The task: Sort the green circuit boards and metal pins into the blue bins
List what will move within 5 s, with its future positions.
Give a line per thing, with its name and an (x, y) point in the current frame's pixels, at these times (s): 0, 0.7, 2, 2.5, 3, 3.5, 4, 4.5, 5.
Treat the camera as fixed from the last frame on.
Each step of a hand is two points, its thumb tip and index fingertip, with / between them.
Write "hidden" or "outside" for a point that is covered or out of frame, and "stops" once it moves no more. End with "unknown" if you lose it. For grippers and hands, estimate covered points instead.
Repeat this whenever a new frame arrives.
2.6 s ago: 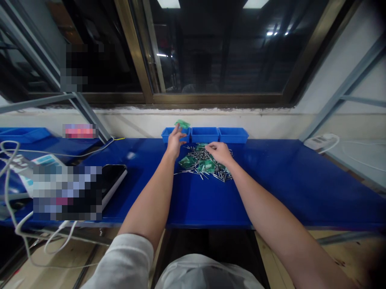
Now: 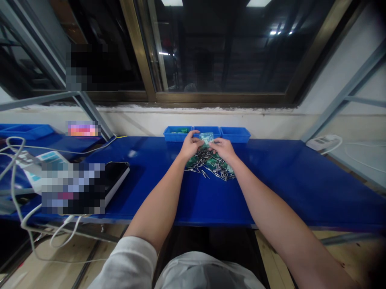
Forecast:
green circuit board: (206, 139) (185, 129) (184, 130) (184, 130) (184, 130) (184, 130) (184, 130) (184, 130) hidden
green circuit board: (190, 163) (190, 163) (190, 162) (203, 146) (206, 144) (208, 140) (209, 142) (195, 148) (186, 127)
left hand: (204, 142)/(202, 135) (188, 135)/(181, 125) (193, 159)/(189, 155) (204, 145)/(199, 144) (206, 148)/(203, 144) (205, 146)/(204, 136) (206, 143)/(204, 136) (193, 139)/(195, 144) (192, 135)/(189, 129)
right hand: (208, 143)/(210, 144) (209, 146)/(209, 148) (212, 149)/(213, 146) (209, 143)/(208, 148) (210, 145)/(209, 142) (213, 145)/(212, 135) (212, 140)/(217, 150) (213, 139)/(214, 149) (211, 142)/(214, 152)

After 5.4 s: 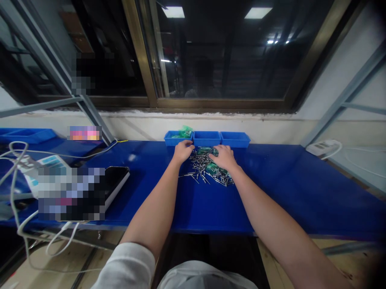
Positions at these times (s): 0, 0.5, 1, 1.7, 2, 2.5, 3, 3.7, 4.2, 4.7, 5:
green circuit board: (204, 151) (204, 151) (206, 151) (206, 147) (204, 147) (207, 146) (202, 151) (185, 132) stops
left hand: (193, 147)/(193, 143) (197, 149)/(198, 147) (197, 150)/(198, 148) (207, 152)/(206, 144) (204, 152)/(205, 141) (206, 149)/(206, 147) (198, 145)/(198, 146) (181, 136)/(181, 131) (198, 148)/(198, 142) (207, 154)/(208, 153) (207, 153)/(208, 154)
right hand: (210, 154)/(213, 149) (208, 156)/(209, 154) (213, 154)/(216, 153) (212, 146)/(209, 147) (212, 150)/(210, 148) (210, 149)/(210, 143) (212, 147)/(212, 145) (210, 150)/(209, 150) (206, 158)/(209, 151) (207, 157)/(207, 156) (208, 155)/(208, 155)

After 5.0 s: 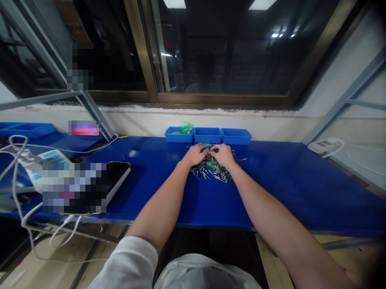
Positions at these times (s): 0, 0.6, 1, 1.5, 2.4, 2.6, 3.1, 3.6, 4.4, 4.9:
metal pin: hidden hidden (209, 145) (210, 144) (221, 138) hidden hidden hidden hidden hidden
left hand: (208, 150)/(209, 150) (211, 153)/(212, 152) (211, 149)/(211, 149) (205, 149)/(207, 145) (198, 145)/(198, 142) (199, 146)/(199, 143) (199, 148)/(200, 144) (201, 149)/(201, 147) (210, 148)/(211, 148) (205, 148)/(206, 146)
right hand: (209, 152)/(209, 152) (209, 147)/(210, 148) (209, 145)/(210, 145) (215, 140)/(212, 144) (226, 140)/(224, 137) (228, 141)/(230, 130) (217, 149)/(221, 144) (215, 151)/(214, 152) (211, 142)/(211, 147) (212, 141)/(214, 152)

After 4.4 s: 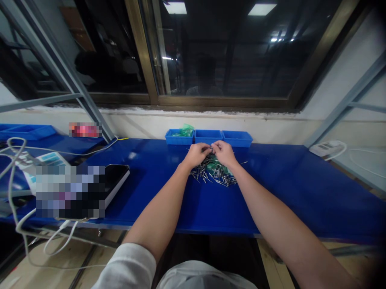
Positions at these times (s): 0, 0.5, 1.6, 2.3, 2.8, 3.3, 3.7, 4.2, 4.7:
left hand: (211, 150)/(212, 150) (205, 150)/(207, 148) (209, 146)/(209, 140) (210, 155)/(212, 151) (212, 151)/(212, 152) (206, 149)/(209, 150) (198, 142)/(199, 140) (196, 147)/(197, 145) (208, 154)/(206, 151)
right hand: (212, 145)/(212, 149) (213, 144)/(215, 154) (215, 155)/(214, 154) (215, 148)/(213, 148) (215, 144)/(215, 146) (213, 149)/(212, 150) (218, 149)/(215, 148) (229, 145)/(233, 133) (214, 154)/(216, 153)

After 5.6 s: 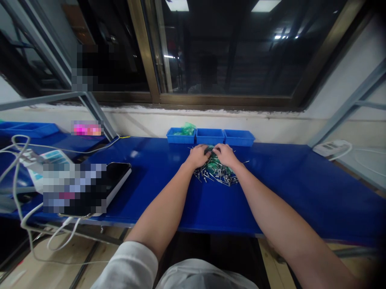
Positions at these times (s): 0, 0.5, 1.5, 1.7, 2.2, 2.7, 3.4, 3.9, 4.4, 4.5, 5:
metal pin: hidden hidden hidden hidden hidden hidden (212, 147) (216, 147) (229, 138) hidden hidden
left hand: (210, 152)/(210, 149) (209, 148)/(210, 149) (203, 149)/(205, 147) (205, 150)/(206, 147) (209, 154)/(209, 152) (210, 154)/(210, 150) (210, 150)/(211, 151) (211, 152)/(211, 147) (205, 149)/(205, 145) stops
right hand: (214, 150)/(213, 151) (213, 146)/(214, 147) (230, 143)/(233, 131) (226, 146)/(227, 134) (216, 154)/(214, 155) (217, 151)/(214, 150) (213, 147)/(214, 148) (218, 146)/(218, 149) (232, 141)/(230, 139) (230, 142)/(232, 134) (228, 148)/(231, 145)

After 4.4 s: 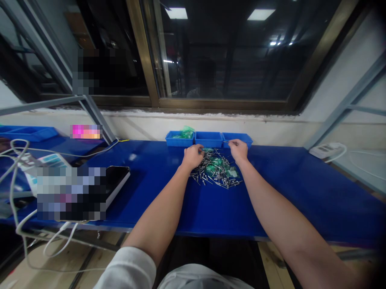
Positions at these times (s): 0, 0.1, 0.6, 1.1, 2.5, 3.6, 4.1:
metal pin: hidden hidden hidden hidden (215, 151) (230, 144) hidden
left hand: (203, 152)/(204, 148) (203, 153)/(204, 148) (205, 153)/(204, 150) (205, 154)/(205, 151) (208, 153)/(209, 157) (208, 154)/(204, 148) (206, 155)/(198, 149)
right hand: (230, 144)/(228, 142) (228, 145)/(230, 137) (226, 151)/(229, 148) (222, 155)/(222, 156) (222, 141)/(216, 151) (232, 144)/(231, 142) (223, 148)/(225, 150)

